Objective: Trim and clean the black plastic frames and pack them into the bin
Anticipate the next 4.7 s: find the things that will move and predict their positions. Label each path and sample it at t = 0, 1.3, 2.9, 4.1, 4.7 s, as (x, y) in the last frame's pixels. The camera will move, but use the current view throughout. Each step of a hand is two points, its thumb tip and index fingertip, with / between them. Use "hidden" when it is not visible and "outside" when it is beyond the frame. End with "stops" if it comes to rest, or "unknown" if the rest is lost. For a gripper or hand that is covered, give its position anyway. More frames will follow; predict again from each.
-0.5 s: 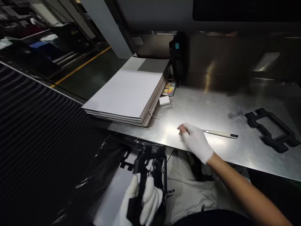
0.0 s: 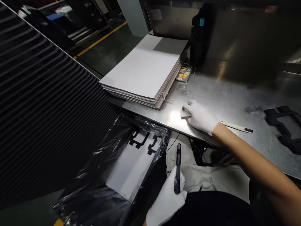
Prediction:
black plastic frame: (178, 168) (198, 166) (198, 167) (190, 159) hidden
white sponge block: (185, 114) (200, 158) (198, 170) (198, 177) (219, 154)
left hand: (185, 196)/(182, 185) (191, 193)/(198, 180) (196, 184)/(197, 158) (199, 181)/(194, 157) unknown
right hand: (186, 117)/(183, 113) (200, 169)/(194, 153) (198, 177)/(192, 162) (196, 182)/(190, 166) (218, 161)/(217, 148)

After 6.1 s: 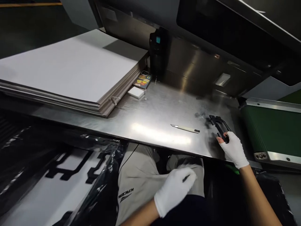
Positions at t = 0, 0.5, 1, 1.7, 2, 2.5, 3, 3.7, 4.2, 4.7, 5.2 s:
black plastic frame: (221, 129) (199, 152) (166, 186) (170, 184) (170, 185) (169, 185) (168, 186) (159, 200) (159, 198) (157, 196) (156, 188)
white-handled trimming knife: (185, 129) (183, 129) (180, 155) (174, 202) (174, 203) (174, 203) (184, 195) (180, 212) (180, 213) (188, 197) (192, 190)
right hand: (216, 139)/(221, 138) (186, 130)/(184, 129) unknown

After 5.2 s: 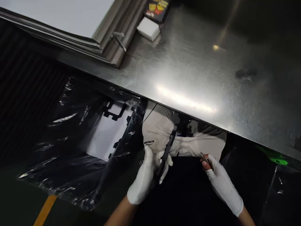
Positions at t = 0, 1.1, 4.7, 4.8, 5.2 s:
black plastic frame: (166, 154) (213, 71) hidden hidden hidden
white-handled trimming knife: (206, 160) (192, 104) (213, 86) stops
left hand: (149, 146)/(172, 164) (212, 84)/(198, 96) unknown
right hand: (203, 160)/(202, 166) (204, 97)/(202, 95) outside outside outside

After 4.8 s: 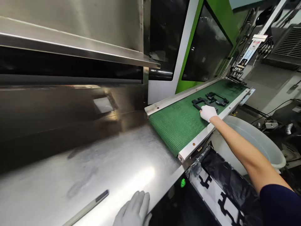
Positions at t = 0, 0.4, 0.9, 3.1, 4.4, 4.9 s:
black plastic frame: (217, 99) (198, 115) (152, 113) hidden outside hidden
black plastic frame: (202, 105) (179, 124) (151, 145) (135, 180) stops
white-handled trimming knife: (86, 209) (86, 209) (86, 209) (102, 205) outside outside
right hand: (198, 113)/(201, 113) (191, 116)/(196, 116) (150, 124)/(156, 116) outside outside outside

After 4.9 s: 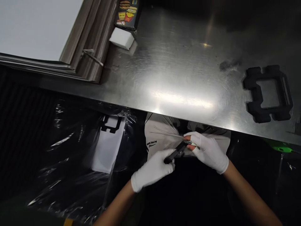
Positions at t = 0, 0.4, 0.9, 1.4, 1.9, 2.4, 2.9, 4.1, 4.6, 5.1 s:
black plastic frame: (176, 153) (160, 151) (165, 153) (167, 155) (166, 154) (166, 150) (164, 149) (169, 79) (169, 82) (99, 123)
white-handled trimming knife: (192, 144) (189, 156) (186, 167) (184, 171) (184, 167) (182, 163) (189, 159) (183, 109) (204, 93) (214, 92)
left hand: (174, 165)/(178, 162) (170, 158)/(170, 151) (180, 168)/(174, 166) (180, 169)/(172, 172) (179, 165)/(171, 172) (177, 161)/(170, 168) (179, 158)/(170, 164) (173, 93)/(162, 108) (164, 93)/(163, 106) (4, 140)/(69, 145)
right hand: (188, 146)/(184, 142) (177, 154)/(176, 150) (185, 167)/(187, 174) (183, 170)/(186, 176) (183, 167)/(185, 174) (180, 163)/(179, 161) (183, 157)/(190, 166) (182, 109)/(184, 113) (202, 95)/(202, 97) (133, 114)/(135, 127)

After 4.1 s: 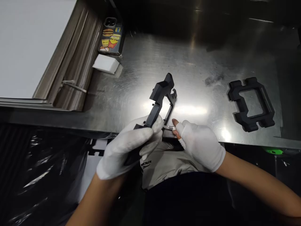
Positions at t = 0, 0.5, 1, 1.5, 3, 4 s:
black plastic frame: (155, 113) (155, 115) (81, 167) (120, 183) (145, 174) (143, 174)
white sponge block: (106, 64) (106, 64) (106, 64) (115, 82) (173, 128) (143, 189)
white-handled trimming knife: (175, 129) (194, 111) (203, 105) stops
left hand: (160, 130)/(151, 141) (151, 132)/(153, 139) outside/(43, 203) (130, 211)/(135, 179) (146, 211)/(156, 176) (147, 210)/(153, 186)
right hand: (174, 130)/(178, 130) (192, 114)/(193, 113) (121, 149)/(126, 158) (115, 93)/(113, 86) (170, 145)/(163, 128) (149, 206)/(125, 200)

